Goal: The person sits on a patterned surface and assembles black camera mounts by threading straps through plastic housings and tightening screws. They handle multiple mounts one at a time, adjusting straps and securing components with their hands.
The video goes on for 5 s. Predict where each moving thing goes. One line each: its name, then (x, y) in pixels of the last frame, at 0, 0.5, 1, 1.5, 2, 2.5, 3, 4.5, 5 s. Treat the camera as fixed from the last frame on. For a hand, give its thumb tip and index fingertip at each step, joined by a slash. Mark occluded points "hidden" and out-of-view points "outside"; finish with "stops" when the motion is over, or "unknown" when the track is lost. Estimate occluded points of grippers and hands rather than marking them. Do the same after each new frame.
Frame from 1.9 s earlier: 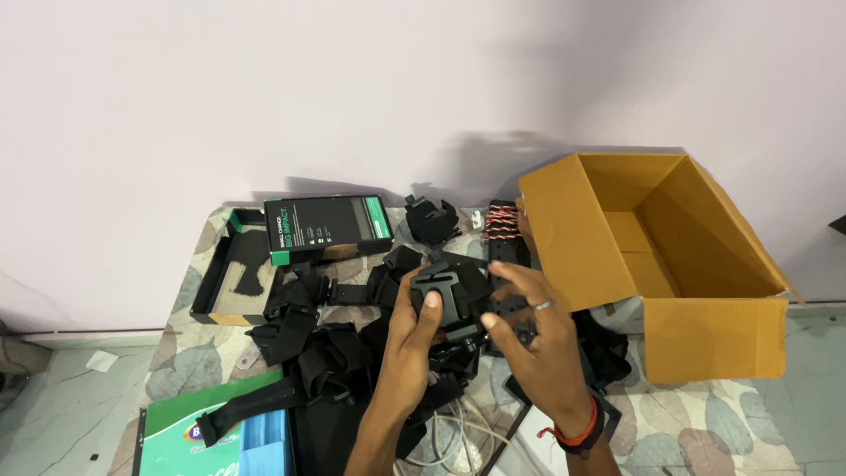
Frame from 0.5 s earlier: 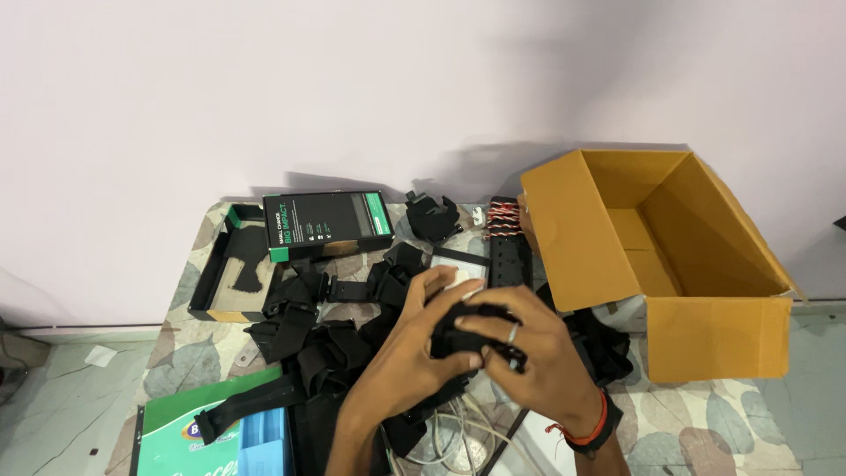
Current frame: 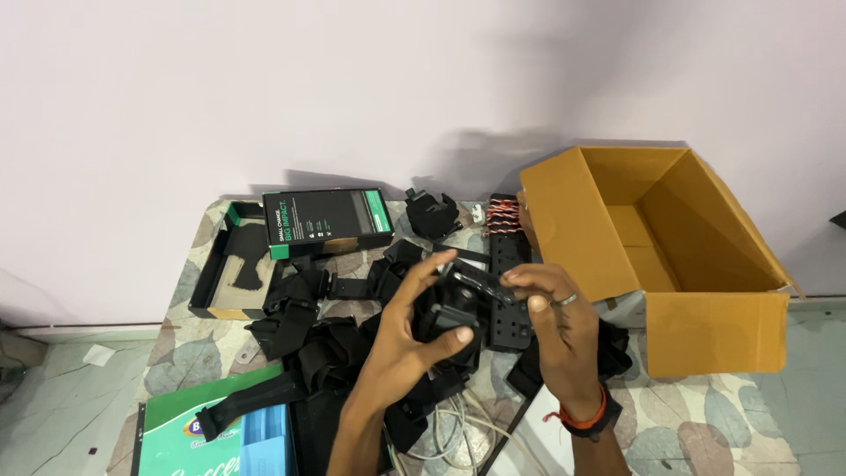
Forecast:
black camera mount with bundled strap: (465, 307) (484, 335) (489, 340) (487, 334) (487, 334) (488, 336) (492, 344) (446, 298) (437, 290)
left hand: (483, 338)/(453, 250) (516, 373)/(497, 293) (515, 383)/(507, 306) (522, 371)/(503, 304) (521, 368)/(503, 296) (519, 371)/(503, 297) (507, 382)/(504, 307) (440, 289)/(413, 261) (454, 292)/(400, 258)
right hand: (526, 294)/(511, 280) (521, 313)/(529, 303) (544, 315)/(536, 322) (541, 303)/(532, 316) (531, 294)/(522, 312) (534, 296)/(527, 316) (537, 299)/(525, 314) (488, 319)/(497, 297) (496, 286)/(487, 294)

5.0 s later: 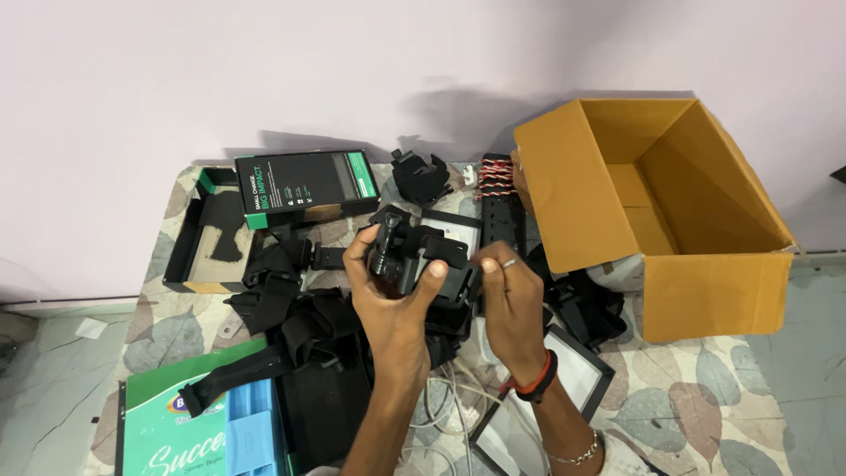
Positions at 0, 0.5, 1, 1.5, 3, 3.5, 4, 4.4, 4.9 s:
black camera mount with bundled strap: (426, 262) (477, 251) (676, 195) (654, 211) hidden hidden hidden hidden hidden
black strap mount with phone clamp: (394, 252) (394, 252) (394, 252) (394, 252) (405, 278) (430, 258) (426, 252) (431, 264) (442, 262)
left hand: (442, 264)/(385, 228) (501, 263)/(460, 211) (679, 204)/(663, 146) (640, 216)/(636, 180) (377, 266)/(383, 250) (397, 275)/(363, 240) (424, 284)/(414, 257) (430, 289)/(423, 261) (440, 300)/(415, 272)
right hand: (488, 256)/(479, 265) (500, 286)/(494, 233) (672, 225)/(697, 179) (645, 230)/(664, 204) (415, 308)/(427, 241) (456, 269)/(448, 252) (455, 271)/(443, 260) (479, 274)/(464, 272) (480, 282)/(491, 252)

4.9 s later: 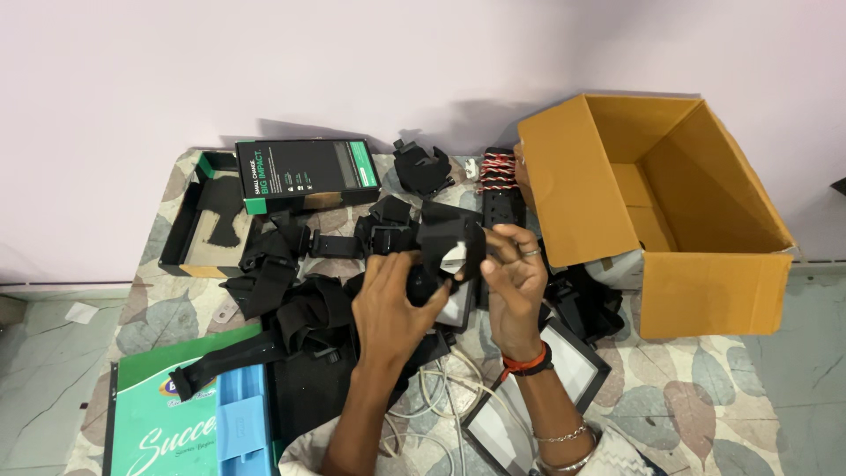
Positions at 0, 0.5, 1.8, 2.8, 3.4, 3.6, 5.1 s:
black strap mount with phone clamp: (444, 249) (430, 268) (496, 237) (421, 245) (423, 250) (414, 252) (437, 258)
left hand: (443, 284)/(418, 256) (427, 292)/(414, 239) (390, 262)/(402, 249) (426, 287)/(426, 280) (415, 268)/(411, 270) (403, 257)/(401, 271) (450, 293)/(475, 256)
right hand: (484, 267)/(495, 238) (463, 267)/(489, 238) (540, 235)/(555, 226) (496, 261)/(486, 234) (439, 296)/(445, 258) (435, 293)/(444, 262) (447, 296)/(450, 292)

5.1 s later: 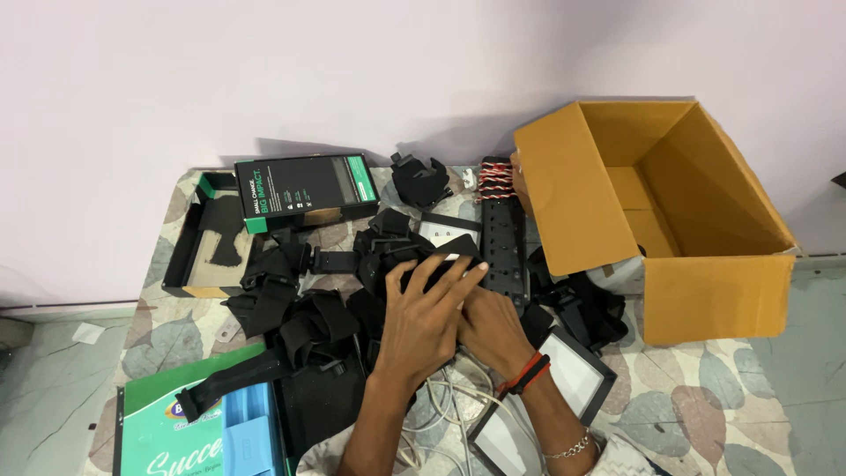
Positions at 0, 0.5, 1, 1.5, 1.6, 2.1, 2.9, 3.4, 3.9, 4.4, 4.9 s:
black strap mount with phone clamp: (439, 267) (445, 250) (435, 268) (455, 270) (467, 290) (463, 293) (440, 276) (440, 284) stops
left hand: (453, 302)/(477, 265) (404, 262)/(397, 239) (387, 262)/(376, 257) (400, 272)/(411, 244) (419, 284)/(444, 246) (443, 287)/(446, 256) (433, 269)/(421, 253) (425, 274)/(421, 247) (399, 257)/(404, 233) (423, 267)/(405, 241) (440, 283)/(437, 243)
right hand: (450, 305)/(454, 301) (469, 278)/(471, 279) (490, 264)/(462, 290) (479, 264)/(448, 278) (477, 270)/(447, 286) (481, 272)/(468, 292) (457, 310)/(463, 252) (464, 314)/(450, 261) (473, 319)/(457, 261) (472, 303)/(457, 271) (455, 284)/(479, 267)

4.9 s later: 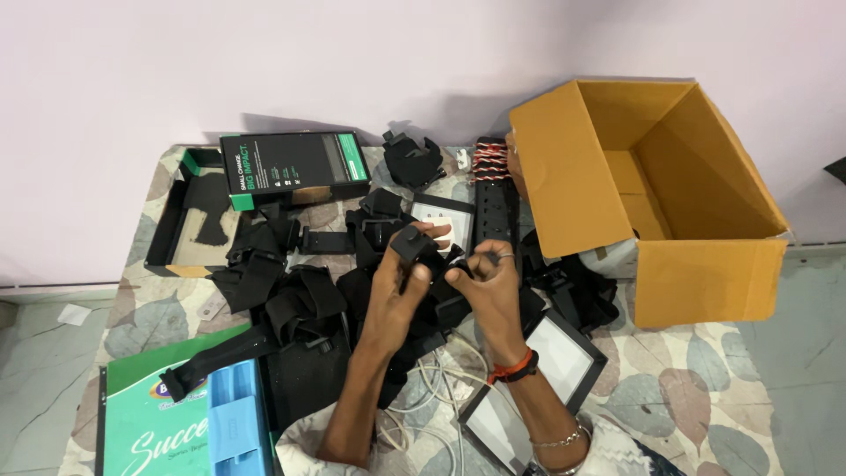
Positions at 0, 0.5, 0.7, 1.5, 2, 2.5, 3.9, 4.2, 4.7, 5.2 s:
left hand: (432, 268)/(430, 227) (447, 274)/(410, 206) (414, 256)/(395, 205) (436, 284)/(439, 233) (445, 289)/(431, 241) (429, 263)/(427, 227) (447, 288)/(437, 245) (432, 267)/(430, 244) (430, 264)/(427, 238) (443, 280)/(429, 235)
right hand: (448, 270)/(474, 252) (465, 262)/(471, 250) (484, 258)/(475, 248) (471, 273)/(472, 277) (467, 255)/(459, 267) (456, 251)/(463, 264) (455, 237)/(456, 253) (457, 247)/(462, 268) (454, 243)/(457, 262) (455, 234)/(458, 258)

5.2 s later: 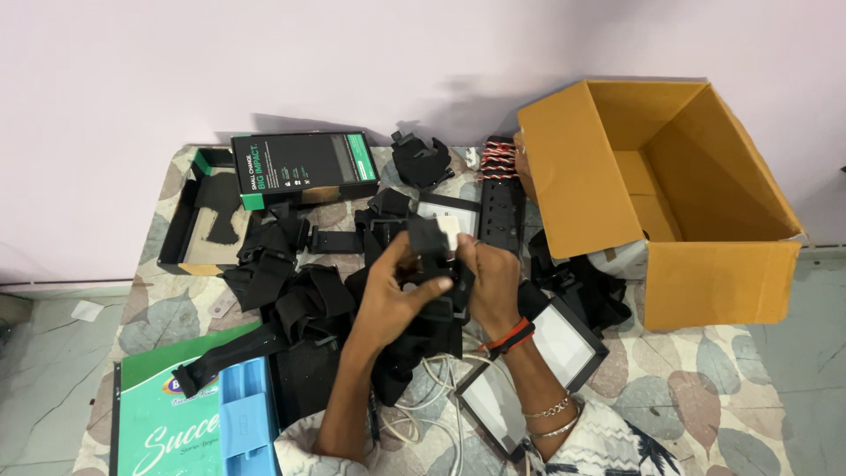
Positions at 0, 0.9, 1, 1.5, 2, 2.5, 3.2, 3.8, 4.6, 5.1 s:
black strap mount with phone clamp: (432, 271) (427, 271) (432, 271) (413, 253) (433, 256) (414, 250) (435, 250) (415, 248) (459, 266) (492, 254)
left hand: (449, 281)/(435, 236) (440, 271)/(429, 233) (442, 277)/(431, 235) (419, 249)/(384, 231) (408, 248)/(425, 231) (376, 241)/(382, 223) (405, 246)/(418, 236) (387, 240)/(366, 216) (416, 251)/(391, 223) (439, 281)/(449, 250)
right hand: (460, 236)/(463, 260) (459, 240)/(461, 266) (465, 236)/(460, 269) (417, 284)/(425, 218) (448, 267)/(425, 245) (424, 306)/(425, 220) (438, 271)/(442, 220) (430, 298)/(424, 232) (502, 310)/(461, 234) (542, 233)/(510, 206)

